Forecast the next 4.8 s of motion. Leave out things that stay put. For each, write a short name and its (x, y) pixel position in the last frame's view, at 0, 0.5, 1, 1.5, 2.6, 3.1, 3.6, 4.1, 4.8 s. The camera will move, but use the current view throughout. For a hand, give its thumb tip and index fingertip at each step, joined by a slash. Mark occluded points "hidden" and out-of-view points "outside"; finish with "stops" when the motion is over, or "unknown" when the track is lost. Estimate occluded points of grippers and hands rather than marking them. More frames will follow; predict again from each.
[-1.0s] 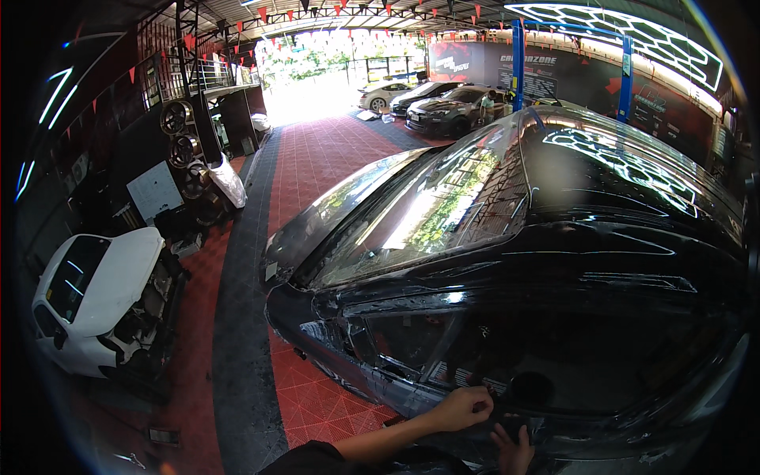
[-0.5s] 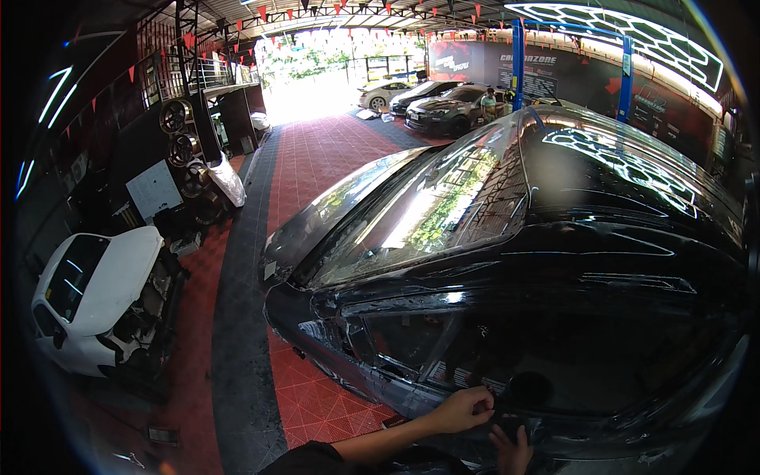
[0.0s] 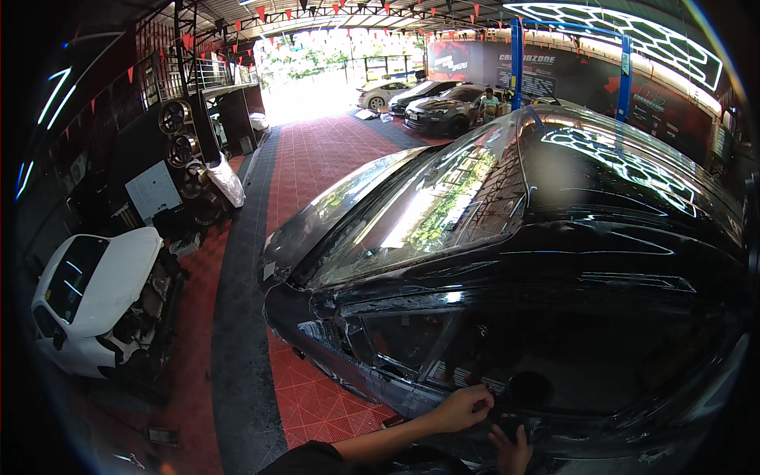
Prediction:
left hand: (486, 410)/(488, 405) (487, 410)/(488, 404) (487, 411)/(488, 404) (486, 408)/(486, 401) (484, 404)/(492, 394) (484, 412)/(489, 405) (490, 427)/(499, 410) (488, 399)/(489, 396) (507, 308)/(508, 276)
right hand: (521, 426)/(515, 417) (520, 425)/(510, 418) (520, 425)/(511, 416) (521, 425)/(510, 418) (520, 423)/(512, 416) (518, 424)/(507, 415) (496, 430)/(493, 420) (508, 422)/(490, 424) (511, 429)/(509, 423)

